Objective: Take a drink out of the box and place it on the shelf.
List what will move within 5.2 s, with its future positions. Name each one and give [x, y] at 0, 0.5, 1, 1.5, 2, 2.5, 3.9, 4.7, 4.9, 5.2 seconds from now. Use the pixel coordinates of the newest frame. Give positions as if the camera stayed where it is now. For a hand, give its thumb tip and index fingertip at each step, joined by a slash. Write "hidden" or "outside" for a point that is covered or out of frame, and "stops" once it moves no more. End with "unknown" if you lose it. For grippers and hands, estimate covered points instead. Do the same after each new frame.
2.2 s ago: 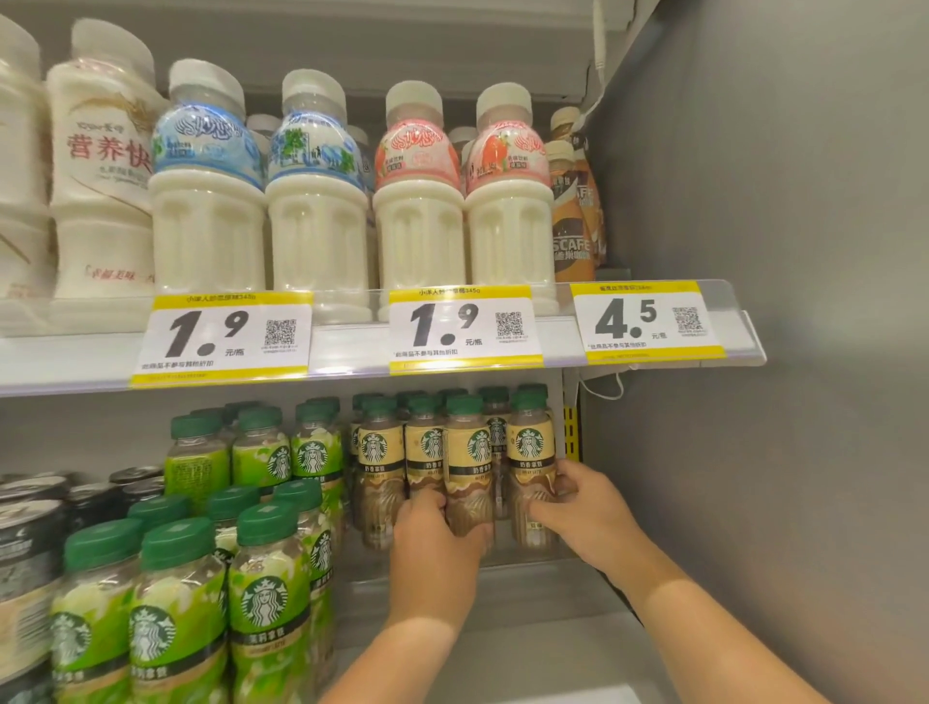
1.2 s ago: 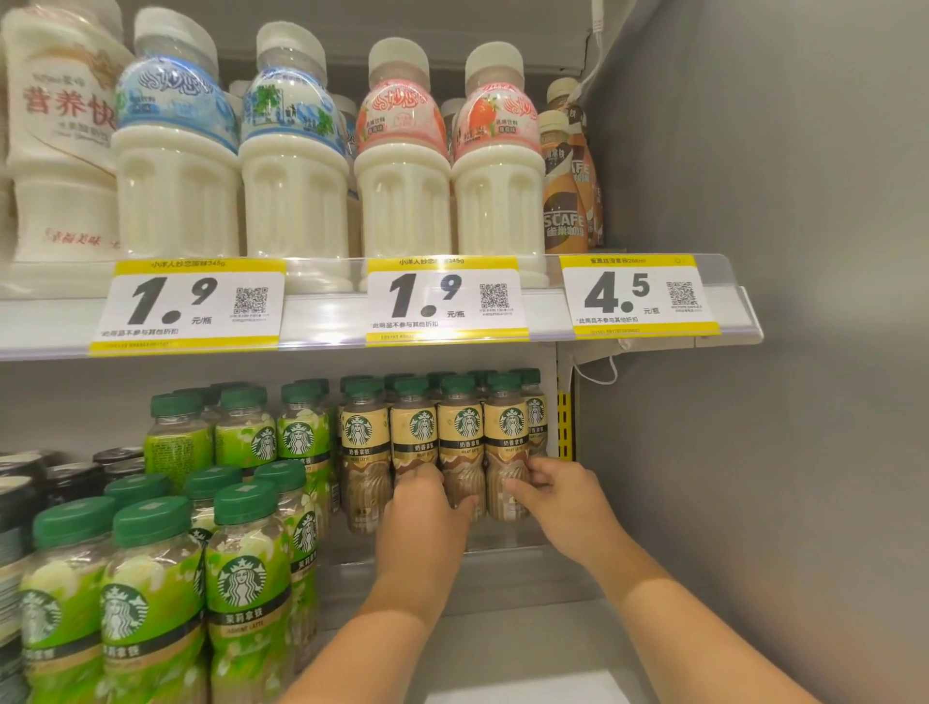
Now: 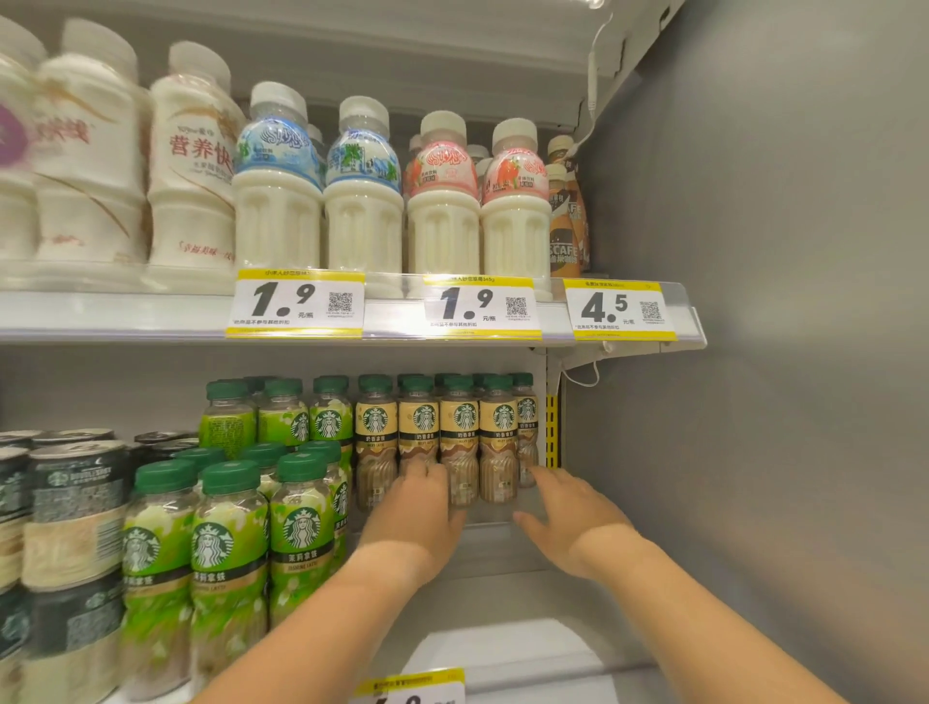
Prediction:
beige Starbucks latte bottle: hidden hidden hidden hidden outside outside [385, 541] [388, 522] stops
beige Starbucks latte bottle: hidden hidden outside outside outside outside [598, 518] [538, 439] [534, 439] [530, 438]
left hand: [461, 507]/[444, 474] [461, 620]/[435, 534] outside outside outside outside [427, 517]/[381, 492] [391, 516]/[368, 495] [405, 561]/[385, 527] [404, 560]/[381, 601]
right hand: [517, 512]/[530, 466] [509, 589]/[532, 516] outside outside outside outside [573, 517]/[592, 509] [523, 437]/[536, 436] [523, 441]/[534, 438] [522, 460]/[533, 452]

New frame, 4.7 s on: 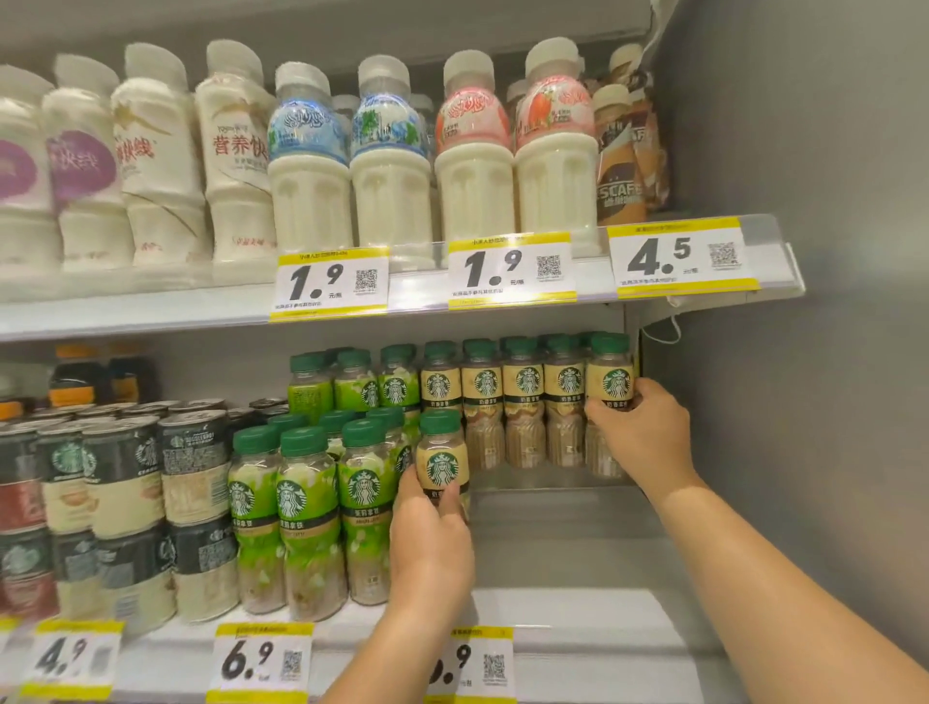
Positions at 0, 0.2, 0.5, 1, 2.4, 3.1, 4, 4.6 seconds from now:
left hand: [446, 481]/[426, 459] [462, 523]/[444, 490] [460, 522]/[438, 558] [439, 520]/[424, 541] [439, 571]/[407, 578] outside outside outside
right hand: [587, 402]/[601, 402] [588, 407]/[600, 404] [588, 427]/[601, 418] [598, 425]/[611, 412] [594, 488]/[632, 449] outside outside outside

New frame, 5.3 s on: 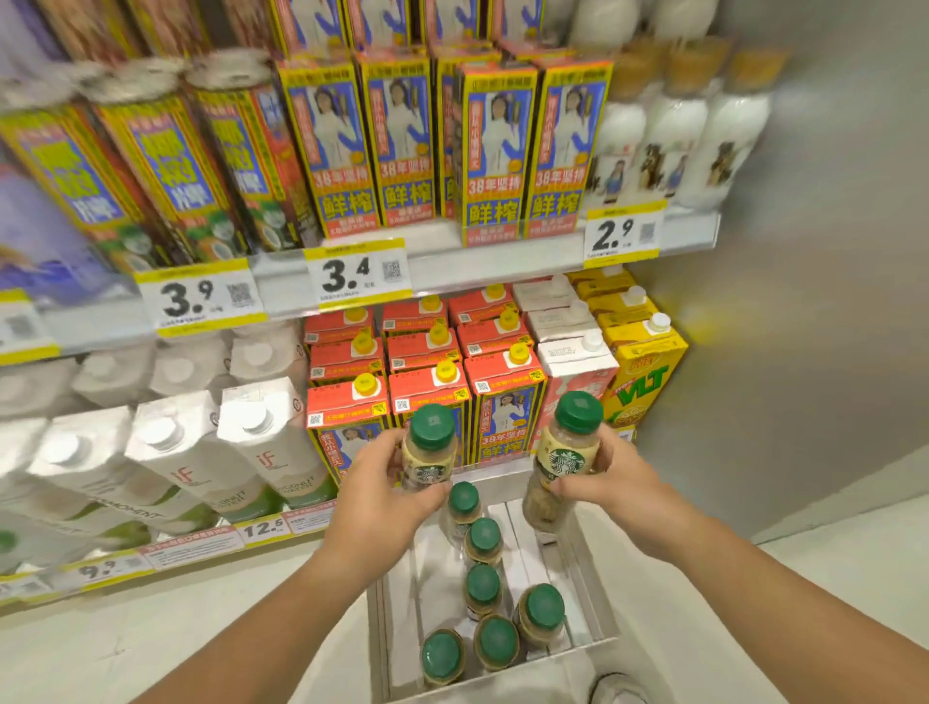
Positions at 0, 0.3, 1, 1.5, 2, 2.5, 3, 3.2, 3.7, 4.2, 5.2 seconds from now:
beige Starbucks latte bottle: [428, 462] [437, 211] outside outside outside outside outside outside outside stops
beige Starbucks latte bottle: [562, 462] [722, 112] outside outside outside outside outside outside outside stops
left hand: [449, 484]/[431, 441] [477, 300]/[445, 199] outside outside outside outside outside outside outside outside [458, 627]/[399, 542]
right hand: [552, 488]/[551, 434] [639, 269]/[624, 208] outside outside outside outside outside outside outside outside [539, 522]/[500, 461]

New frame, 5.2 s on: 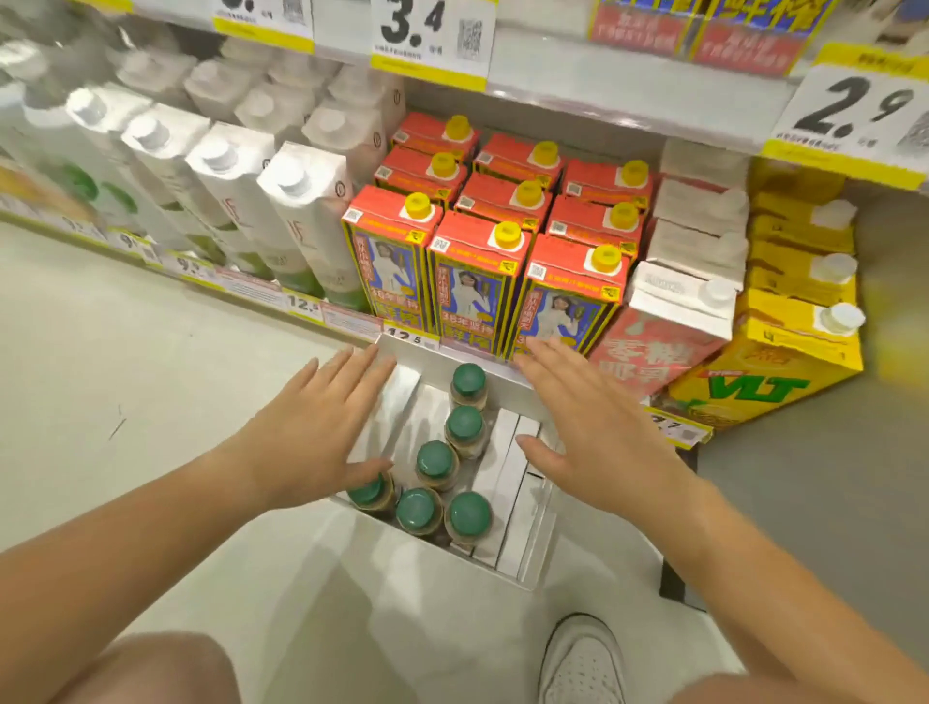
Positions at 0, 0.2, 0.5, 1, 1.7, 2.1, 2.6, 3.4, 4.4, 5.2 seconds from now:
beige Starbucks latte bottle: [372, 492] [372, 492] [368, 490] [374, 476] [280, 197] hidden hidden hidden hidden hidden
beige Starbucks latte bottle: [466, 434] [466, 434] [466, 434] [466, 430] [491, 205] hidden hidden hidden hidden hidden
left hand: [383, 469]/[379, 368] [337, 515]/[355, 421] [374, 510]/[368, 470] [394, 492]/[375, 473] [331, 207]/[319, 133] unknown
right hand: [518, 437]/[518, 355] [488, 451]/[484, 385] [460, 458]/[467, 411] [454, 453]/[465, 418] [477, 249]/[498, 163] unknown

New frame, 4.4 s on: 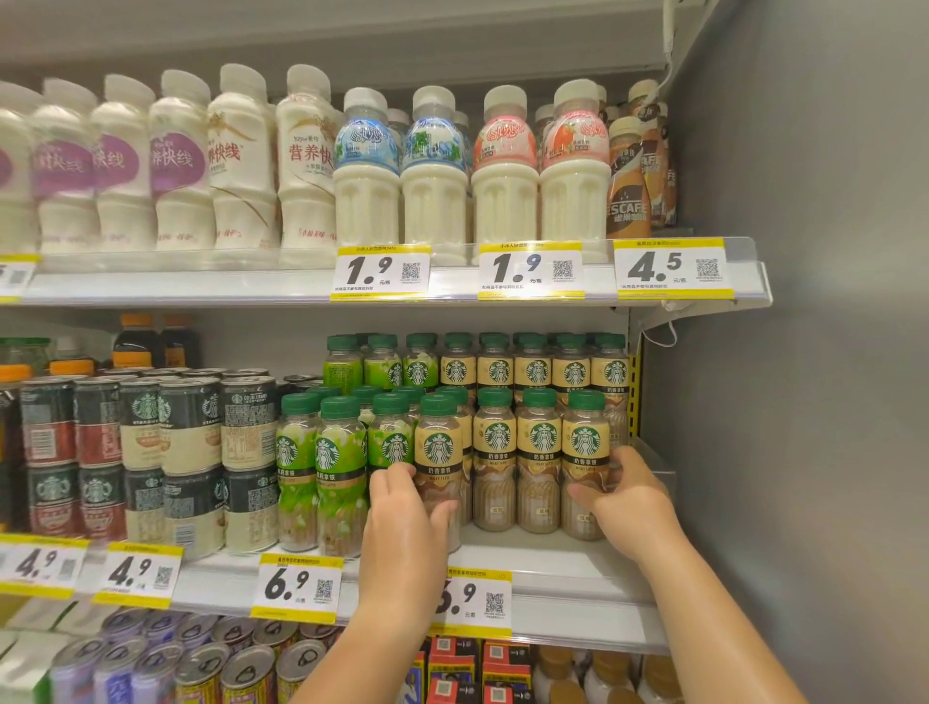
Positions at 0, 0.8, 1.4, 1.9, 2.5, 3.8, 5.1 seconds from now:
beige Starbucks latte bottle: [438, 472] [438, 476] [420, 455] stops
beige Starbucks latte bottle: outside outside outside outside outside outside [405, 560]
beige Starbucks latte bottle: outside outside outside outside outside outside [572, 600]
left hand: [450, 494]/[414, 465] [450, 498]/[411, 459] [437, 640]/[418, 516] outside outside outside [456, 555]/[427, 502]
right hand: [571, 486]/[589, 456] [571, 483]/[588, 455] [558, 542]/[599, 483] outside outside outside [565, 600]/[560, 545]

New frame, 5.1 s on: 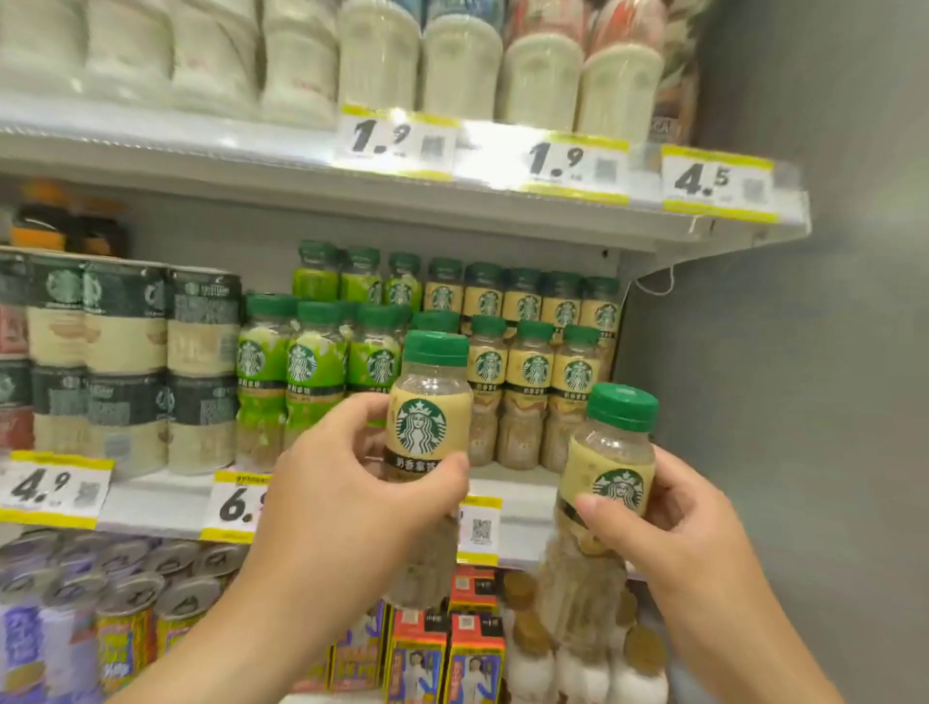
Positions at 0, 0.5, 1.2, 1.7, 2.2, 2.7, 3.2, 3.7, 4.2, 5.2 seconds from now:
beige Starbucks latte bottle: [425, 467] [489, 384] [479, 407] [479, 405] [482, 402] [485, 406] [482, 421] hidden hidden hidden
beige Starbucks latte bottle: [597, 518] [633, 400] [630, 419] [621, 411] [618, 406] [624, 409] [630, 432] hidden hidden hidden
left hand: [475, 470]/[441, 413] [512, 379]/[495, 376] [498, 418]/[445, 371] [493, 438]/[448, 408] [496, 435]/[455, 420] [504, 464]/[451, 421] [441, 652]/[408, 494] outside outside outside
right hand: [583, 520]/[577, 467] [613, 380]/[647, 360] [605, 429]/[635, 384] [603, 429]/[622, 410] [598, 428]/[617, 412] [600, 437]/[632, 414] [536, 593]/[580, 480] outside outside outside

